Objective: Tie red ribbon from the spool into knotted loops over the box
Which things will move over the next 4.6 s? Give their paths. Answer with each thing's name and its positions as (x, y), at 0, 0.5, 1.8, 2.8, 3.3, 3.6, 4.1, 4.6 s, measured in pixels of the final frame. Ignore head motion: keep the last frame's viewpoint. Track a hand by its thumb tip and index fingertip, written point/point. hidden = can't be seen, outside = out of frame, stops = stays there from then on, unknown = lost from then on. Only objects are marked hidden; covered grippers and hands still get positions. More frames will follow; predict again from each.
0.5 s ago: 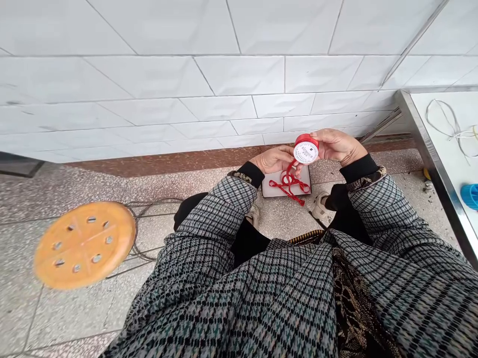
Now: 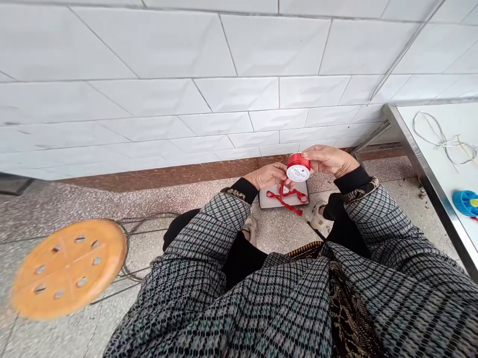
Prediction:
red ribbon spool: (298, 168) (293, 171) (296, 176) (298, 140) (300, 120) (292, 127) (280, 165) (283, 175)
left hand: (289, 180)/(287, 184) (276, 175)/(281, 177) (271, 176)/(272, 175) (285, 169)/(287, 171) (293, 207)/(295, 205) (280, 168)/(281, 171) (277, 159)/(281, 158) (283, 178)/(279, 175)
right hand: (299, 156)/(300, 165) (290, 163)/(290, 171) (291, 179)/(297, 181) unknown

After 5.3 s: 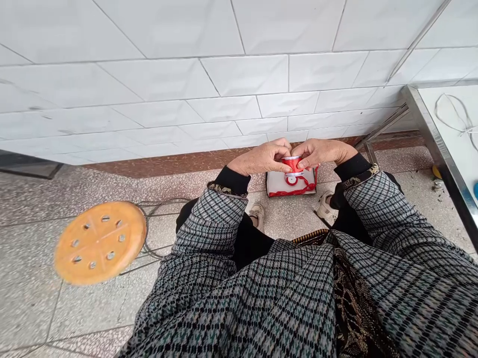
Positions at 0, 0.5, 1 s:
left hand: (291, 171)/(285, 168) (295, 168)/(282, 162) (301, 168)/(288, 160)
right hand: (297, 171)/(299, 171) (291, 169)/(292, 165) (289, 151)/(303, 161)

